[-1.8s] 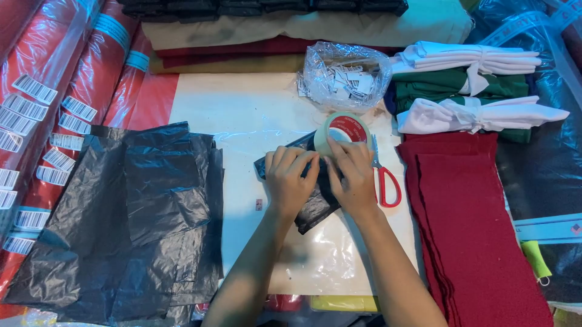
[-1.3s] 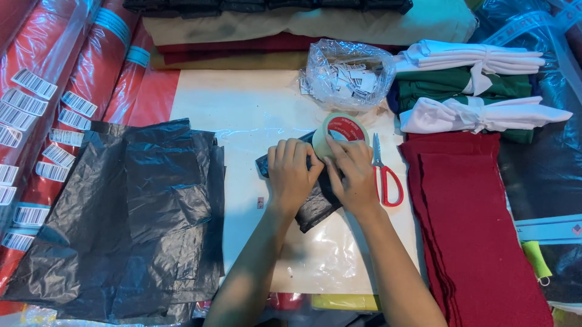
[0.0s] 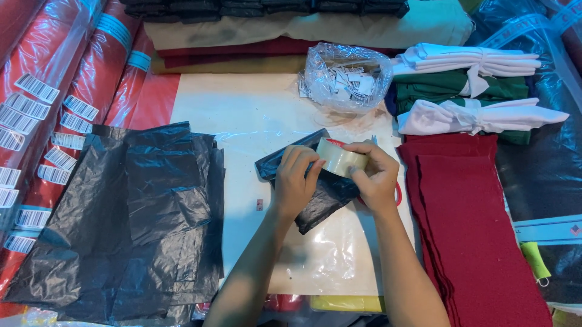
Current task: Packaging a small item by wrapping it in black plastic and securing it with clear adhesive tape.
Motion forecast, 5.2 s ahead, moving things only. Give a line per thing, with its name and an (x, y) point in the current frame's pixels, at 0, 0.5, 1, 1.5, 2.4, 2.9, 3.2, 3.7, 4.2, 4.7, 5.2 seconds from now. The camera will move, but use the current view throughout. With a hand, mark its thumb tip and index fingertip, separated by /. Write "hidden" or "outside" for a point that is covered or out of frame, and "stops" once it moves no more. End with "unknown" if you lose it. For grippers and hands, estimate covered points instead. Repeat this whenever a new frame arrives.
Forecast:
roll of clear adhesive tape: (342, 157) (346, 162) (349, 164) (350, 178) (376, 184) (330, 141) (341, 151) (337, 162) (354, 152) (369, 154) (390, 151)
left hand: (324, 157)/(320, 165) (303, 148)/(310, 155) (286, 145)/(293, 152) (274, 137)/(289, 144) (347, 182)/(343, 165) (309, 148)/(306, 144) (329, 160)/(323, 150) (306, 161)/(297, 150) (282, 148)/(278, 142) (316, 154)/(315, 157) (303, 146)/(302, 149)
right hand: (353, 167)/(345, 146) (369, 148)/(366, 151) (377, 145)/(373, 151) (382, 153)/(373, 168) (402, 154)/(392, 171) (358, 149)/(364, 118) (350, 142)/(357, 119) (362, 142)/(335, 132) (391, 132)/(357, 132) (409, 133)/(373, 132) (432, 134)/(383, 131)

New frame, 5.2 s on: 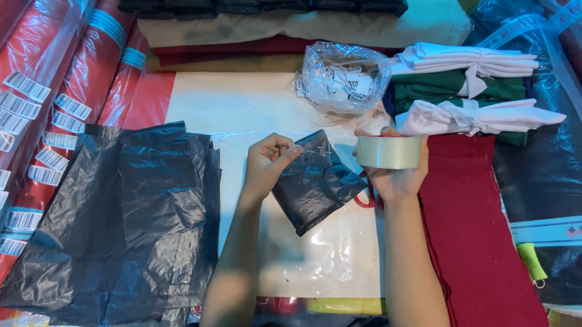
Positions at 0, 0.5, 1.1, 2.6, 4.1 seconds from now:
roll of clear adhesive tape: (388, 152) (364, 146) (344, 147) (327, 147) (327, 147)
red-handled scissors: (366, 193) (366, 193) (366, 193) (334, 198) (378, 155)
left hand: (300, 146)/(299, 149) (293, 144)/(295, 151) (288, 141)/(290, 149) (271, 140)/(275, 147) (259, 139)/(266, 140)
right hand: (430, 134)/(381, 131) (396, 129)/(369, 128) (373, 134)/(362, 133) (342, 186)/(318, 209) (375, 161)/(394, 147)

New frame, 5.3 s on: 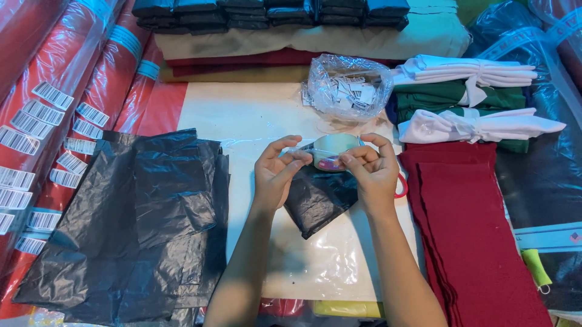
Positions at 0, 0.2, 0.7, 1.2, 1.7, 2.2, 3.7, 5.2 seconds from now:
cut strip of clear tape: (318, 155) (313, 158) (327, 162) (334, 166) (347, 178) (319, 164) (323, 167) (431, 122)
left hand: (298, 161)/(296, 144) (278, 151)/(263, 136) (304, 157)/(312, 151) (327, 178)/(328, 164) (331, 196)/(337, 177) (318, 172)/(306, 157) (298, 160)/(300, 157) (275, 152)/(292, 147)
right hand: (346, 156)/(361, 137) (356, 153)/(374, 137) (354, 155)/(369, 138) (360, 152)/(372, 137) (368, 149)/(381, 147) (324, 162)/(323, 161) (346, 161)/(343, 151) (422, 121)/(427, 128)

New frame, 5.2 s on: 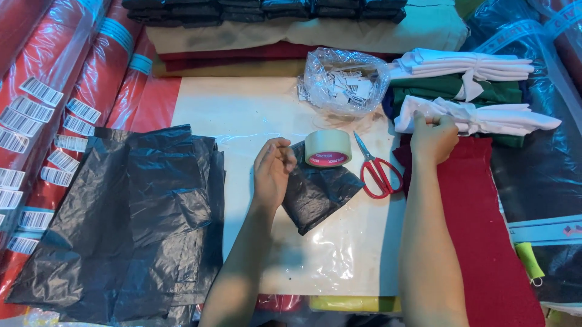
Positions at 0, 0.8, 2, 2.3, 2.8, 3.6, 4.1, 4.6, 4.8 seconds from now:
roll of clear adhesive tape: (327, 148) (327, 148) (327, 148) (327, 148) (327, 148) (335, 141) (348, 134) (341, 145) (339, 146)
left hand: (270, 147)/(287, 142) (290, 153)/(302, 157) (295, 154)/(307, 160) (296, 155)/(308, 162) (295, 154)/(307, 160) (295, 150)/(292, 131) (304, 158)/(308, 146) (307, 156)/(303, 132) (302, 152)/(300, 135)
right hand: (418, 115)/(424, 122) (420, 124)/(422, 123) (419, 125)/(420, 109) (416, 126)/(417, 112) (421, 127)/(454, 102) (350, 147)/(353, 120) (356, 137)/(362, 117) (353, 149)/(360, 122) (348, 154)/(356, 123)

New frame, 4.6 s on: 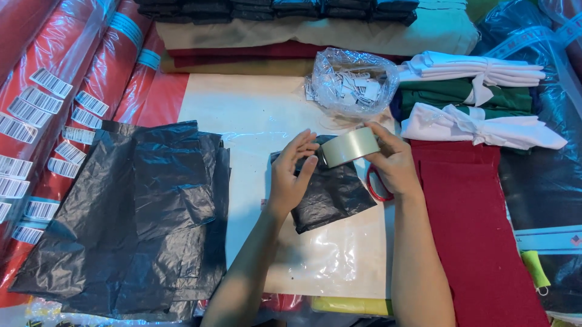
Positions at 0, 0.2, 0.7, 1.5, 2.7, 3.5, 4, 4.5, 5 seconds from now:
red-handled scissors: (376, 183) (376, 183) (376, 183) (376, 183) (376, 183) (376, 183) (380, 164) (390, 150) (371, 168)
left hand: (315, 156)/(311, 132) (309, 152)/(308, 136) (309, 159)/(311, 150) (309, 154)/(313, 155) (311, 157)/(314, 157) (303, 153)/(305, 152) (302, 154)/(304, 152) (304, 149)/(304, 148) (300, 145)/(299, 146)
right hand: (361, 151)/(368, 124) (356, 156)/(365, 125) (354, 153)/(364, 124) (351, 156)/(360, 125) (360, 164)/(369, 133) (352, 160)/(358, 132) (380, 179)/(391, 166) (391, 154)/(398, 140) (372, 162)/(351, 190)

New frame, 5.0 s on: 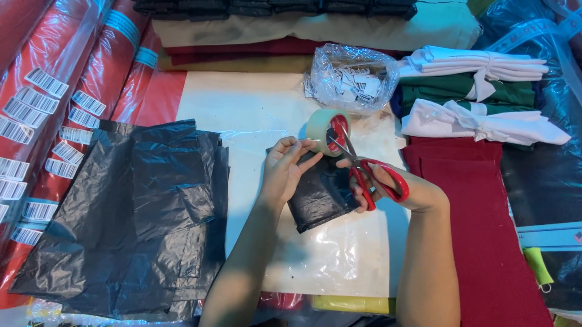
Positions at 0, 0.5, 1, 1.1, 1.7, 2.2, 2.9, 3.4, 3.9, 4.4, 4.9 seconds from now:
roll of clear adhesive tape: (328, 132) (328, 132) (328, 132) (328, 132) (328, 132) (328, 132) (329, 142) (284, 103) (272, 103) stops
red-handled scissors: (364, 170) (355, 177) (349, 177) (347, 177) (348, 176) (375, 162) (351, 127) (311, 88) (274, 94) stops
small black plastic package: (321, 187) (321, 187) (321, 187) (321, 187) (321, 187) (321, 187) (321, 187) (321, 187) (321, 187) (311, 172) (326, 175)
left hand: (299, 143)/(298, 144) (303, 147)/(304, 147) (304, 149)/(305, 147) (304, 149)/(305, 146) (302, 149)/(303, 147) (291, 146)/(299, 142) (294, 150)/(306, 143) (289, 144)/(297, 145) (282, 143)/(289, 148) (241, 134)/(250, 135) (309, 148)/(315, 150)
right hand: (371, 159)/(350, 188) (359, 152)/(350, 193) (337, 162)/(337, 193) (336, 166)/(336, 194) (334, 160)/(340, 190) (371, 167)/(356, 147) (348, 130)/(352, 112) (309, 98)/(321, 77) (284, 106)/(284, 97) (307, 162)/(306, 133) (352, 134)/(362, 111)

